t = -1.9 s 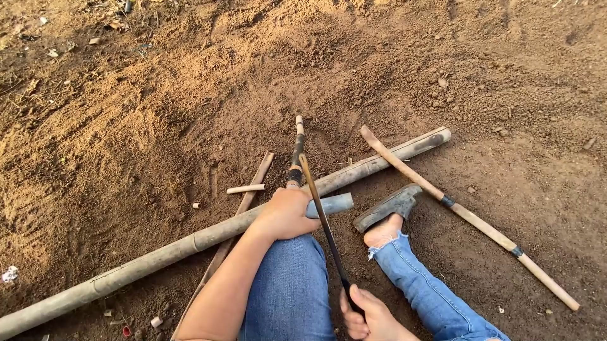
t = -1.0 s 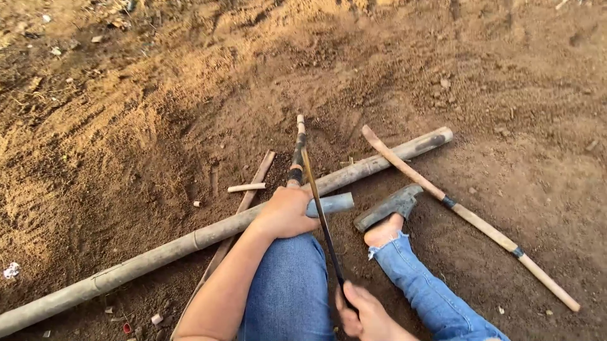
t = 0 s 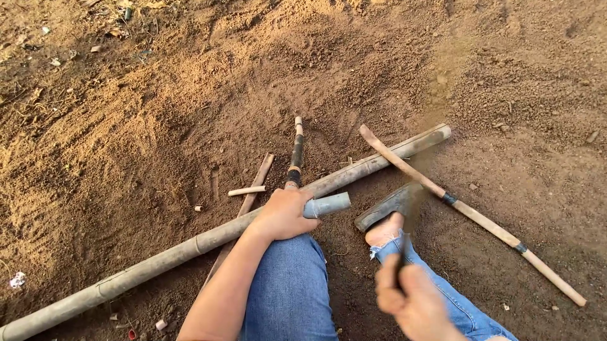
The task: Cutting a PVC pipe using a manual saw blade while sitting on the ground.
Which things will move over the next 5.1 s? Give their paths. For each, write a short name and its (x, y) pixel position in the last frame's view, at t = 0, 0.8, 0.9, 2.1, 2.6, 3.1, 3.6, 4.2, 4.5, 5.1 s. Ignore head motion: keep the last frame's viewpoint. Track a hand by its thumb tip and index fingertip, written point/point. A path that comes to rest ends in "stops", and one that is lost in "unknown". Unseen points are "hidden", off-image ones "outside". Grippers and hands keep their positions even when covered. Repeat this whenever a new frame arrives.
saw blade with black handle: (417, 194) (317, 213) (320, 223) (319, 218) (320, 218) (319, 216) (324, 220) (325, 225) (542, 129) (322, 221)
left hand: (312, 222)/(309, 208) (312, 224)/(303, 219) (309, 224)/(301, 218) (311, 222)/(308, 215) (310, 222)/(309, 215) (311, 223)/(308, 216) (312, 226)/(308, 216) (316, 224)/(303, 219) (312, 225)/(314, 208) (311, 224)/(310, 214)
right hand: (409, 264)/(387, 267) (340, 264)/(333, 286) (342, 273)/(336, 296) (343, 264)/(336, 289) (343, 266)/(337, 290) (343, 265)/(337, 290) (350, 273)/(343, 296) (360, 289)/(362, 304) (516, 177)/(481, 192) (351, 273)/(344, 295)

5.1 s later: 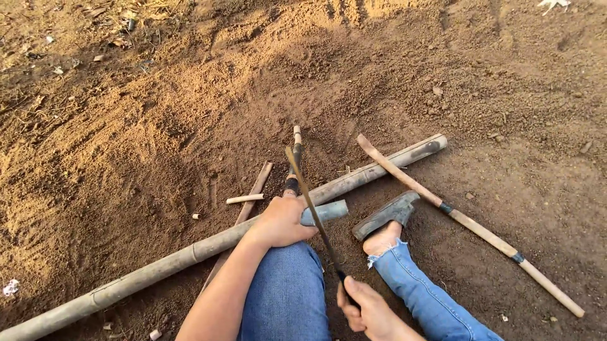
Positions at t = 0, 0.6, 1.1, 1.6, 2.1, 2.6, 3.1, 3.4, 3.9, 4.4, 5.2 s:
saw blade with black handle: (321, 227) (322, 240) (324, 243) (323, 236) (321, 233) (321, 218) (322, 217) (327, 237) (331, 217) (323, 218) (319, 215)
right hand: (350, 279)/(343, 301) (350, 294)/(344, 318) (353, 299)/(348, 322) (352, 288)/(341, 313) (342, 288)/(338, 313) (347, 272)/(341, 295) (348, 272)/(339, 297) (355, 293)/(351, 316) (359, 277)/(351, 298) (350, 281)/(344, 302) (349, 275)/(340, 299)

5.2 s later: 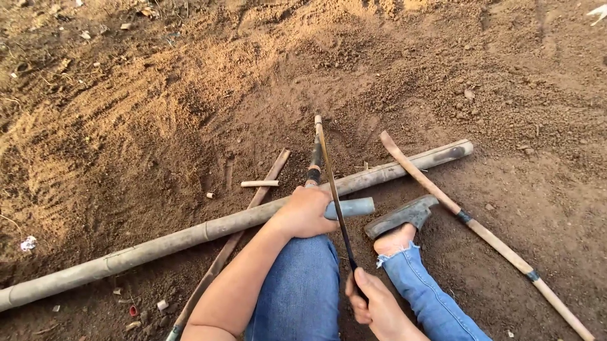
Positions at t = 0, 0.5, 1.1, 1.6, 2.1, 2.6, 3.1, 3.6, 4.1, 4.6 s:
saw blade with black handle: (338, 207) (342, 223) (335, 233) (335, 234) (332, 217) (334, 211) (336, 212) (337, 218) (331, 219) (330, 222)
right hand: (361, 269)/(349, 291) (365, 284)/(354, 307) (359, 295)/(349, 317) (357, 291)/(348, 314) (353, 277)/(342, 300) (354, 271)/(342, 294) (357, 269)/(345, 291) (357, 274)/(345, 297) (353, 278)/(344, 301) (354, 282)/(344, 306)

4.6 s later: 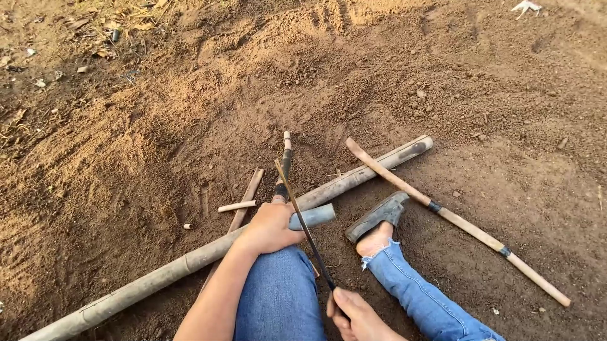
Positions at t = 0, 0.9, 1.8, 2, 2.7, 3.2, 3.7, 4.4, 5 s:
saw blade with black handle: (307, 233) (309, 235) (314, 241) (313, 234) (314, 239) (318, 248) (319, 253) (416, 260) (442, 281)
gray PVC elbow pipe with taped extension: (306, 219) (307, 219) (308, 218) (312, 217) (310, 219) (310, 219) (309, 221) (337, 208) (346, 200)
left hand: (297, 236)/(292, 227) (300, 237)/(294, 226) (301, 235)/(298, 226) (302, 234)/(298, 225) (302, 236)/(299, 223) (303, 235)/(298, 223) (300, 238)/(293, 232) (336, 225)/(323, 214) (339, 219)/(332, 197)
right hand: (338, 288)/(331, 314) (342, 291)/(335, 316) (345, 296)/(337, 322) (343, 288)/(335, 313) (346, 295)/(339, 321) (351, 303)/(342, 329) (353, 307)/(348, 333) (400, 334)/outside outside

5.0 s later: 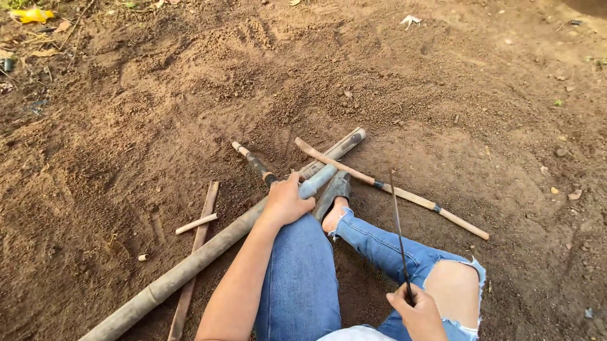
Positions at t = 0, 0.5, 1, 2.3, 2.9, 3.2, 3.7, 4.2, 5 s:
saw blade with black handle: (400, 239) (399, 204) (354, 221) (306, 146) (283, 144) (299, 142) (313, 141) (326, 136) (332, 136)
gray PVC elbow pipe with taped extension: (312, 185) (306, 187) (291, 189) (280, 203) (268, 205) (287, 204) (297, 201) (300, 190) (298, 187)
left hand: (310, 202)/(299, 185) (307, 201)/(292, 191) (294, 203)/(281, 190) (287, 220)/(277, 200) (239, 256)/(228, 232) unknown
right hand: (392, 296)/(399, 305) (392, 270)/(399, 276) (366, 280)/(368, 286) (294, 199)/(293, 183) (274, 205)/(274, 200) (289, 199)/(287, 196) (298, 192)/(295, 190) (305, 179)/(302, 177) (304, 170)/(304, 173)

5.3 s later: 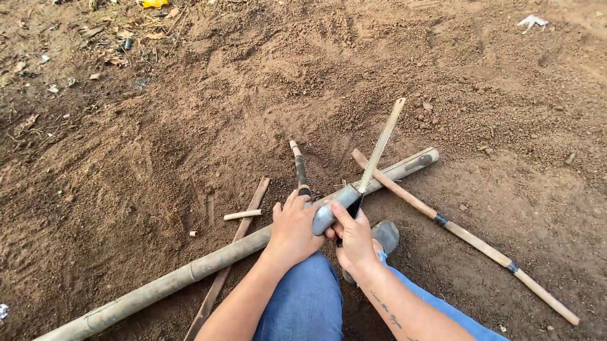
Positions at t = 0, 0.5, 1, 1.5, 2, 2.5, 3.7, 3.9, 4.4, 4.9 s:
saw blade with black handle: (372, 166) (401, 203) (344, 224) (339, 224) (332, 233) (325, 226) (331, 246) (324, 225) stops
gray PVC elbow pipe with taped extension: (328, 212) (325, 202) (323, 212) (323, 213) (322, 214) (324, 226) stops
left hand: (322, 239)/(315, 210) (314, 221)/(307, 202) (312, 230)/(308, 207) (316, 230)/(308, 207) (313, 233)/(310, 207) (311, 239)/(311, 225) (309, 245)/(310, 229) stops
right hand: (331, 201)/(330, 202) (387, 278)/(372, 267) (374, 292)/(357, 279) (368, 291)/(352, 279) (363, 297)/(348, 283) (361, 286)/(343, 285) (355, 299)/(340, 310) (349, 281)/(329, 288) (349, 279)/(330, 282) (348, 282)/(329, 291)

